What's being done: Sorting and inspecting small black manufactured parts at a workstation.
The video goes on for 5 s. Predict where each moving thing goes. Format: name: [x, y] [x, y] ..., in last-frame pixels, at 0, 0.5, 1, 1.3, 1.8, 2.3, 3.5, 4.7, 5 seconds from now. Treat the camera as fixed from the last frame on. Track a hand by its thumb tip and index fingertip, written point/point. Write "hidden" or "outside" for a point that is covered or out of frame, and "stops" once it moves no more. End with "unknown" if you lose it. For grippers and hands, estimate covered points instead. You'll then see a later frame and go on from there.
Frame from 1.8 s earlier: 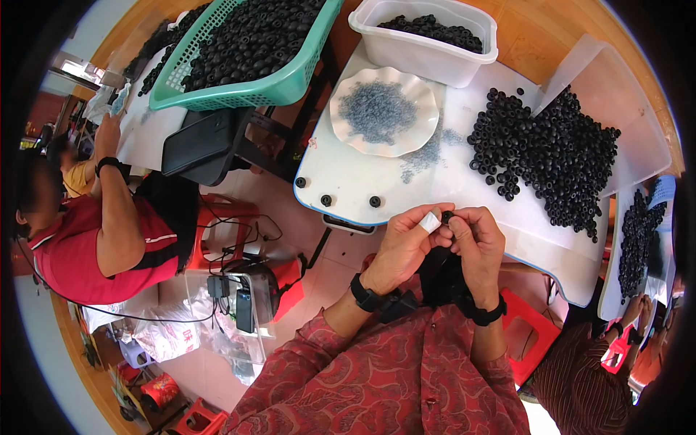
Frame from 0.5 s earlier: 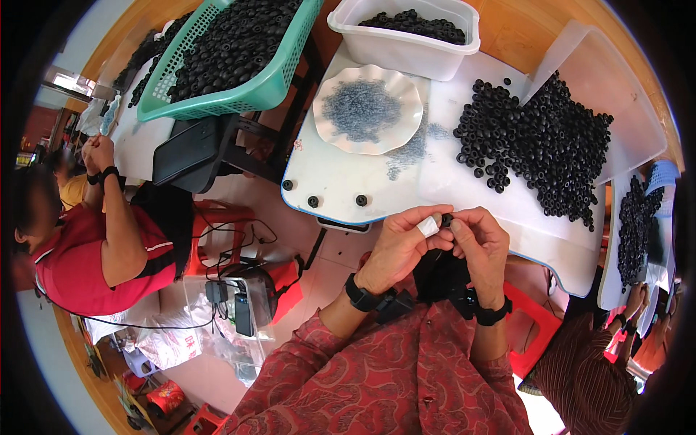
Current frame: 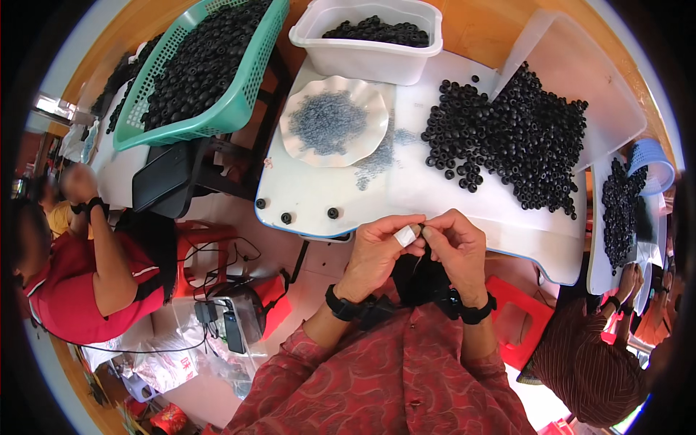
small black plastic cap: hidden hidden hidden hidden [488, 182] [474, 204] [443, 226] [436, 226] [436, 228]
right hand: [429, 229]/[428, 229] [489, 192]/[490, 188] [494, 183]/[494, 172] [492, 183]/[491, 171] [490, 187]/[485, 170] [477, 208]/[472, 193] [442, 234]/[444, 220] stops

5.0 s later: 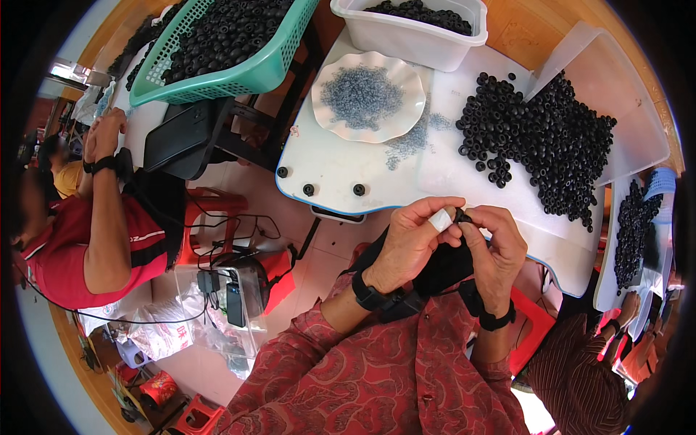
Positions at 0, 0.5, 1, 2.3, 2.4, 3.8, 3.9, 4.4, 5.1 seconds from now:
black round plastic part: [458, 214] [456, 214] [446, 202] hidden hidden [449, 189] [453, 191] [463, 198] [443, 20]
small black plastic cap: [464, 217] [461, 217] hidden hidden hidden [452, 191] [455, 194] [464, 198] hidden
left hand: [447, 212]/[459, 200] [446, 212]/[456, 201] [434, 195]/[442, 185] [445, 193]/[446, 177] [447, 196]/[449, 178] [440, 186]/[449, 178] [443, 188]/[452, 180] [454, 193]/[464, 188] [439, 22]/[445, 24]
right hand: [466, 225]/[472, 214] [463, 226]/[467, 213] [449, 208]/[452, 199] [442, 188]/[443, 170] [435, 189]/[434, 169] [453, 202]/[459, 189] [456, 203]/[461, 191] [467, 210]/[473, 202] [466, 223]/[470, 220]

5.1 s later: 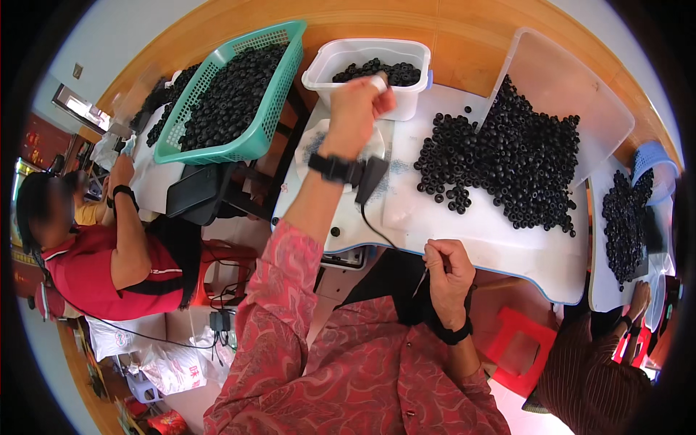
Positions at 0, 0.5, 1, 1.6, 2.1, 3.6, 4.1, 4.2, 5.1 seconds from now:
black round plastic part: hidden hidden hidden [489, 198] [488, 197] [418, 228] [410, 224] stops
thin metal pick tool: [421, 281] hidden hidden hidden hidden [425, 231] hidden hidden hidden
left hand: [380, 81]/[388, 81] [413, 188]/[417, 182] [416, 212]/[423, 202] [418, 211]/[423, 203] [416, 213]/[424, 202] [412, 225]/[420, 216] [404, 225]/[412, 215] stops
right hand: [429, 249]/[432, 246] [451, 242]/[453, 237] [466, 227]/[467, 220] [493, 214]/[496, 197] [489, 206]/[490, 195] [433, 231]/[432, 218] [465, 186]/[466, 180] [464, 187]/[465, 181] [471, 189]/[471, 183]

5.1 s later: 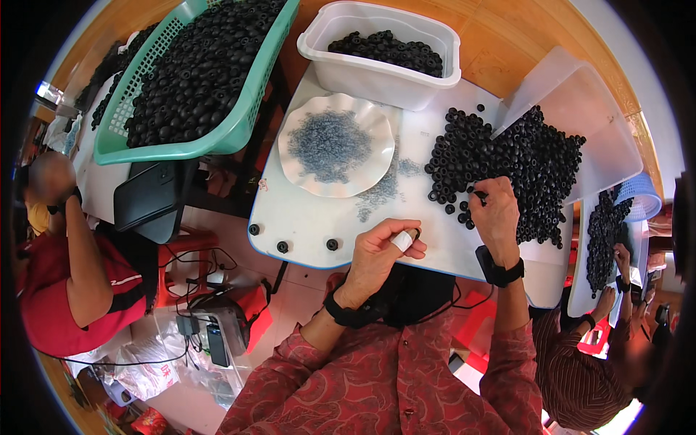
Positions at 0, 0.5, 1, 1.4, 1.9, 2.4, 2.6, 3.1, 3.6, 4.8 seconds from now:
black round plastic part: [416, 234] [416, 233] [416, 233] [414, 233] [415, 237] [413, 239] [414, 242] [393, 245] [386, 237] [400, 248]
small black plastic cap: hidden hidden hidden [483, 195] [463, 226] [448, 237] hidden hidden hidden hidden
left hand: [410, 236]/[418, 224] [412, 239]/[420, 223] [411, 240]/[419, 223] [410, 240]/[416, 220] [407, 241]/[415, 225] [406, 242]/[415, 226] [407, 245]/[416, 230] [386, 250]/[395, 233] [377, 242]/[386, 225] [392, 251]/[402, 237]
right hand: [477, 197]/[478, 190] [474, 194]/[476, 189] [476, 197]/[477, 191] [483, 201]/[485, 196] [463, 233]/[464, 213] [451, 238]/[448, 231] [451, 232]/[449, 227] [414, 209]/[416, 203] [410, 200]/[413, 197] [410, 250]/[412, 248]

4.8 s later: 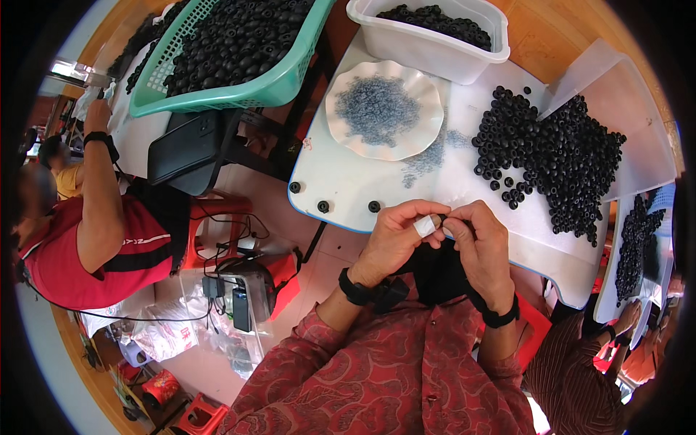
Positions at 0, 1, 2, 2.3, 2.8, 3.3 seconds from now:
right hand: [452, 221]/[455, 219] [450, 221]/[456, 221] [467, 213]/[456, 208] [466, 218]/[458, 203] stops

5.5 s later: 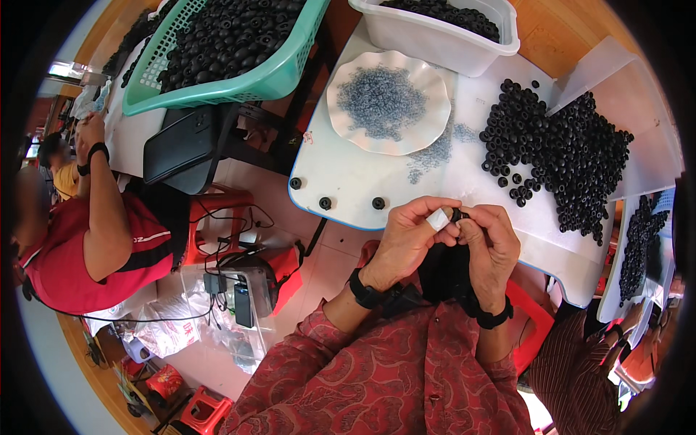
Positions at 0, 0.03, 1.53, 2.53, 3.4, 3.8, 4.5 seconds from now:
left hand: [443, 213]/[456, 202] [443, 214]/[456, 202] [442, 201]/[456, 191] [450, 201]/[464, 184] [458, 210]/[469, 193] [460, 215]/[471, 195] [467, 223]/[470, 206]
right hand: [465, 222]/[465, 210] [465, 223]/[465, 210] [461, 211]/[464, 201] [466, 200]/[465, 193] [493, 203]/[492, 192] [487, 201]/[488, 188] [462, 200]/[448, 194]

